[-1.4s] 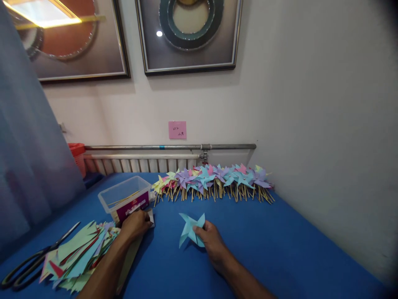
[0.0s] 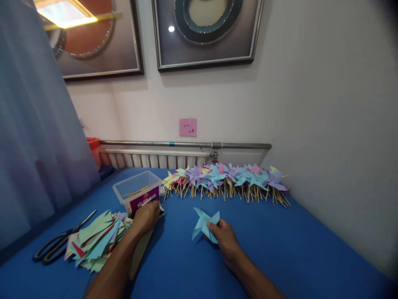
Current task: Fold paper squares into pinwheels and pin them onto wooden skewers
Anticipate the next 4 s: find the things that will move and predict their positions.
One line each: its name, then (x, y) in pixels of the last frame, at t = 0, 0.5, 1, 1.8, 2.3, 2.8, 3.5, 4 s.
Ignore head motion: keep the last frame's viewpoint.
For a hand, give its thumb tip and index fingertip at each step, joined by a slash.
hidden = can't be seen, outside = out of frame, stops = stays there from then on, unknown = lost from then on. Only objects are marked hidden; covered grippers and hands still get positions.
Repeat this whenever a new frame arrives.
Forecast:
left hand: (158, 208)/(158, 212) (162, 207)/(160, 214) (178, 220)/(178, 226) (177, 223)/(178, 224) (175, 230)/(177, 233) (200, 224)/(204, 227) (199, 225)/(203, 227) (198, 224)/(200, 226)
right hand: (205, 220)/(206, 224) (205, 220)/(205, 222) (205, 220)/(205, 222) (205, 220)/(205, 221) (206, 220)/(205, 221) (205, 218)/(204, 218) (203, 218)/(201, 214) (202, 219)/(200, 217)

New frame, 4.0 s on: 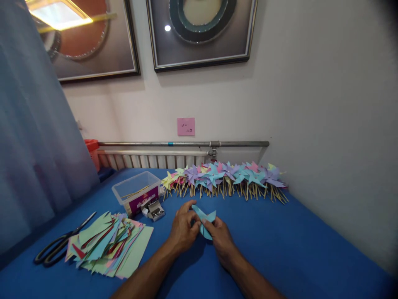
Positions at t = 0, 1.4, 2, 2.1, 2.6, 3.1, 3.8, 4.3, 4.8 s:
wooden skewer: hidden hidden hidden hidden hidden hidden hidden (146, 187) (144, 170)
left hand: (197, 223)/(199, 225) (197, 221)/(198, 224) (192, 214)/(190, 210) (197, 216)/(194, 215) (202, 222)/(195, 224) (203, 222)/(197, 226) unknown

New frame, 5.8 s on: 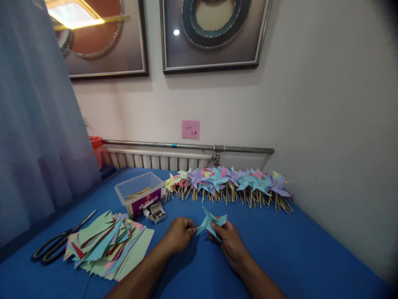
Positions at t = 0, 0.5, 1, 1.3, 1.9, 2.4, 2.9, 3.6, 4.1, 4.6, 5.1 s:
light blue paper pinwheel: (211, 223) (211, 223) (211, 223) (211, 222) (211, 222) (211, 223) (212, 223) (213, 222) (219, 219) (211, 205) (210, 201)
wooden skewer: (198, 228) (199, 229) (198, 228) (199, 229) hidden hidden hidden hidden (202, 230) (200, 218) (199, 216)
right hand: (209, 220)/(212, 221) (209, 221)/(213, 220) (209, 221)/(212, 221) (209, 221)/(212, 221) (209, 221)/(212, 221) (209, 221)/(212, 222) (211, 220)/(211, 220) (212, 220)/(214, 219) (217, 216)/(221, 215) (220, 212)/(220, 213) (210, 221)/(206, 217)

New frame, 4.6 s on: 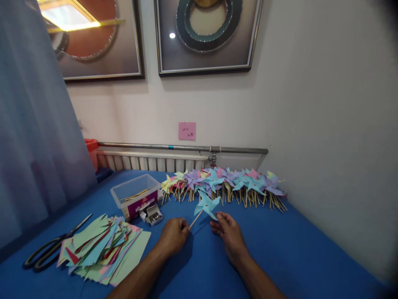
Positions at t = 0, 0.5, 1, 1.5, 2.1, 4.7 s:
wooden skewer: (196, 218) (195, 216) (196, 216) (198, 220) (205, 219) hidden
left hand: (187, 228)/(188, 232) (187, 225)/(188, 230) (187, 227)/(188, 231) (192, 229)/(192, 234) (200, 235)/(200, 241) unknown
right hand: (216, 212)/(216, 213) (206, 222)/(202, 218) (212, 218)/(210, 210) (203, 226)/(199, 214) (200, 226)/(203, 236) (199, 227)/(199, 233)

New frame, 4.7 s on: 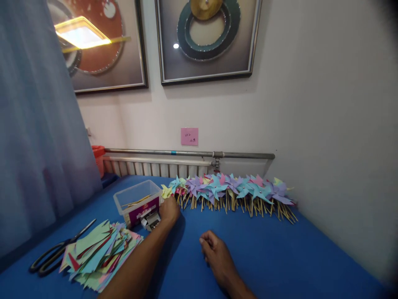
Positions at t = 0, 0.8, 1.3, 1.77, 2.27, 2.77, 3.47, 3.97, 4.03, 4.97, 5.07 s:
light green slit paper square: hidden hidden (98, 232) (98, 220) (200, 223) (204, 235) (205, 238) (203, 242) (202, 241) (207, 239) (207, 239)
right hand: (200, 237)/(200, 243) (205, 234)/(208, 245) (204, 234)/(206, 245) (204, 235)/(207, 245) (218, 221)/(205, 226) (207, 227)/(206, 225) (204, 232)/(202, 228) (201, 234)/(201, 232) (200, 234)/(200, 232) (204, 232)/(203, 231) (204, 231)/(203, 231)

